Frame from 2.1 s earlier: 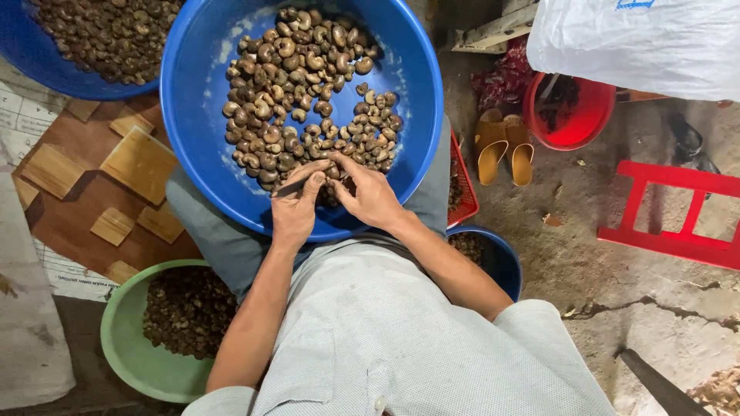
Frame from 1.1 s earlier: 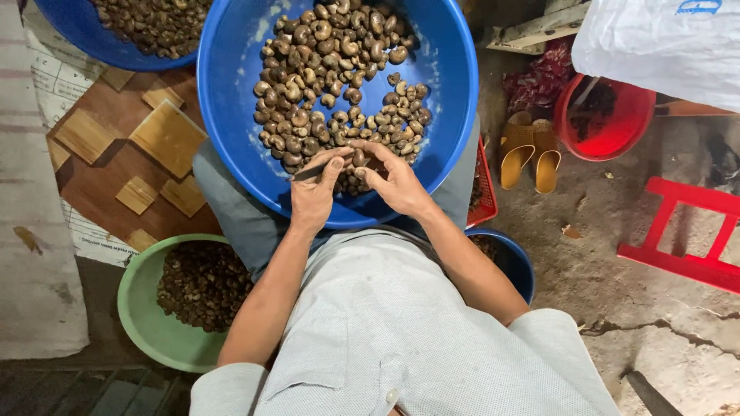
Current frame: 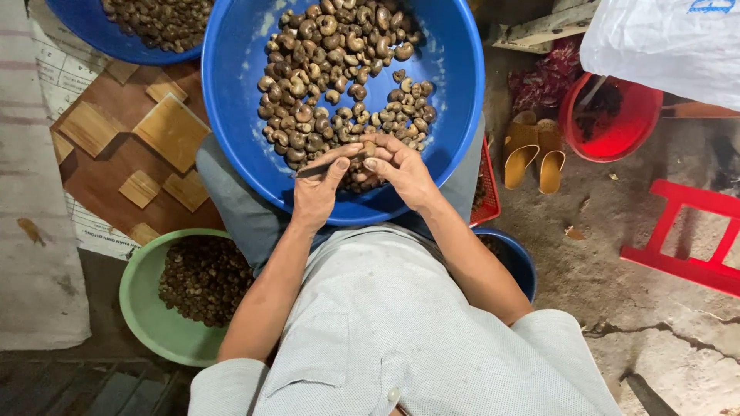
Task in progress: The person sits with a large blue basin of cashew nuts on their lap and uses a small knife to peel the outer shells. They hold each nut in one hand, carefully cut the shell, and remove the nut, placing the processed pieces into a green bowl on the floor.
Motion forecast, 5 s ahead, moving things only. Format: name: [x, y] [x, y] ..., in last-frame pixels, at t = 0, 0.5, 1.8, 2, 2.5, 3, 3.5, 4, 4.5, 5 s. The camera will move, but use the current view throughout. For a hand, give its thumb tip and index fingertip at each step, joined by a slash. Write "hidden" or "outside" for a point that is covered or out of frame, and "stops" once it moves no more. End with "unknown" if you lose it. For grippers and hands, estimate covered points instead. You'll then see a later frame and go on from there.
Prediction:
small dark knife: [316, 171] [315, 175] [317, 172] [312, 169] [326, 172] [332, 169] [331, 169] [332, 161] [322, 164] [329, 167]
brown cashew nut: [369, 149] [368, 155] [366, 151] [365, 152] [415, 149] hidden hidden hidden hidden hidden
brown cashew nut: hidden hidden hidden hidden hidden hidden hidden hidden [372, 130] [370, 147]
right hand: [371, 161]/[367, 138] [375, 161]/[360, 141] [369, 164]/[363, 137] [370, 163]/[363, 135] [411, 153]/[420, 127] [470, 238]/[476, 239] [492, 176]/[506, 167] [353, 96]/[352, 80] [377, 119]/[373, 109] [378, 149]/[372, 133]

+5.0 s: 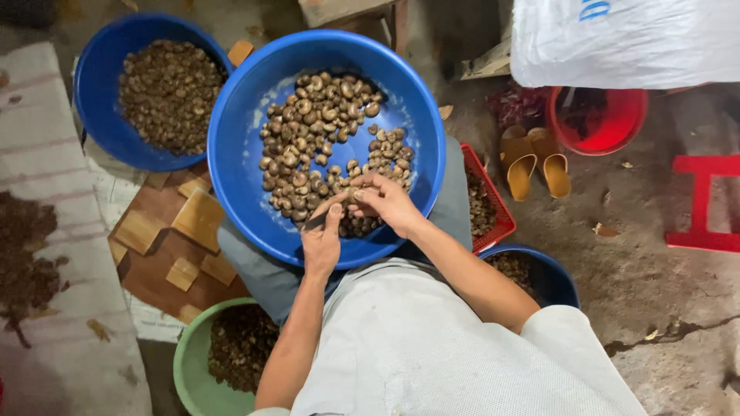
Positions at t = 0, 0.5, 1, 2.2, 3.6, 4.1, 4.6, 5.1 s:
right hand: [360, 194]/[354, 181] [354, 202]/[349, 182] [357, 199]/[350, 182] [350, 207]/[344, 184] stops

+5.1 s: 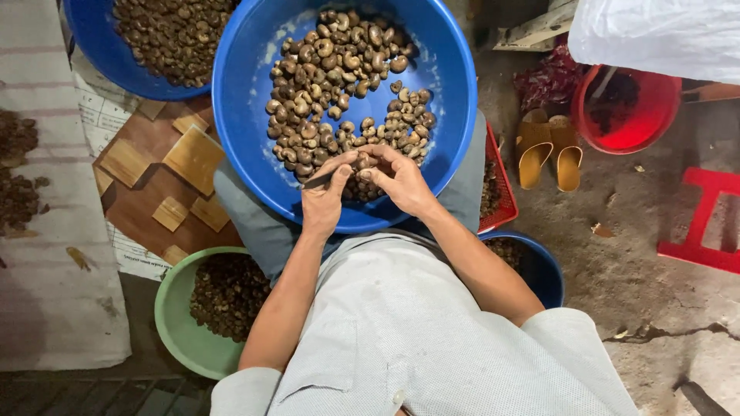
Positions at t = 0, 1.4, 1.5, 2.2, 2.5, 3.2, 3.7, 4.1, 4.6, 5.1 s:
right hand: [367, 170]/[361, 151] [373, 165]/[365, 151] [374, 163]/[364, 151] [372, 167]/[368, 146] [370, 169]/[365, 148] [512, 195]/[524, 198] [519, 213]/[536, 209] [372, 121]/[364, 101] [368, 128]/[372, 118] [373, 142]/[363, 137]

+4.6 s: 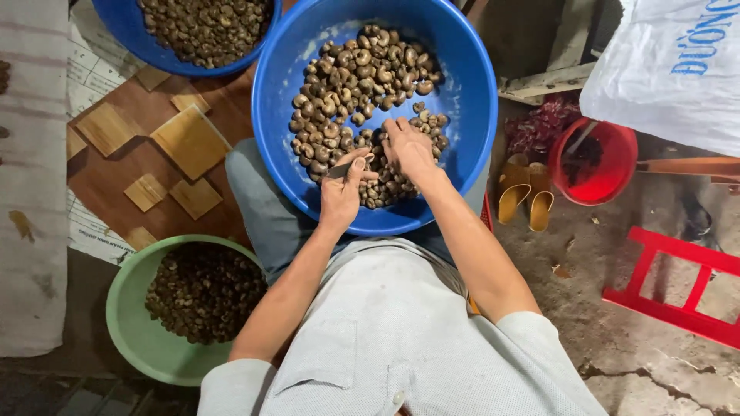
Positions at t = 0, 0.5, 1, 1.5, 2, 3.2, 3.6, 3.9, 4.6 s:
left hand: [357, 162]/[367, 152] [361, 165]/[374, 153] [369, 166]/[381, 154] [368, 169]/[380, 162] [368, 170]/[379, 161] [377, 173]/[384, 167] [370, 169]/[378, 163] [373, 171]/[380, 163] [368, 167]/[376, 159]
right hand: [385, 141]/[390, 133] [396, 153]/[386, 147] [390, 172]/[387, 154] [389, 173]/[386, 154] [396, 173]/[387, 158] [387, 179]/[386, 160] [386, 180]/[385, 158] [382, 176]/[383, 156] [380, 180]/[381, 159]

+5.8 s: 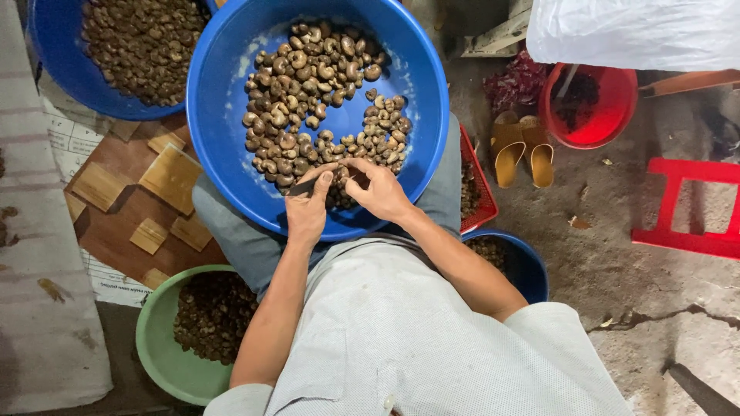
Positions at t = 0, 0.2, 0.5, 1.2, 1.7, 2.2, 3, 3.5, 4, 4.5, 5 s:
right hand: [351, 181]/[346, 161] [353, 182]/[345, 159] [354, 177]/[344, 159] [350, 175]/[342, 159] [351, 174]/[340, 162] [357, 171]/[343, 161] [363, 170]/[344, 161] [362, 166]/[345, 157] [353, 176]/[347, 157] stops

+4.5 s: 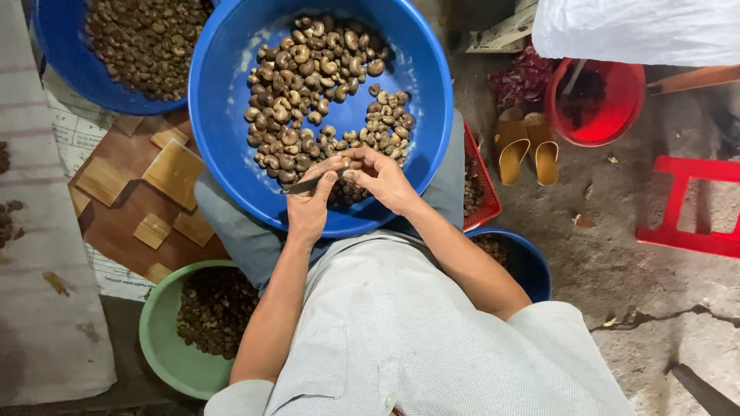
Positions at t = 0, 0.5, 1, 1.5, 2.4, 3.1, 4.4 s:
right hand: [346, 174]/[342, 155] [348, 176]/[344, 159] [350, 176]/[344, 159] [347, 176]/[344, 155] [355, 175]/[344, 154] [351, 174]/[341, 156] [484, 170]/[490, 161]

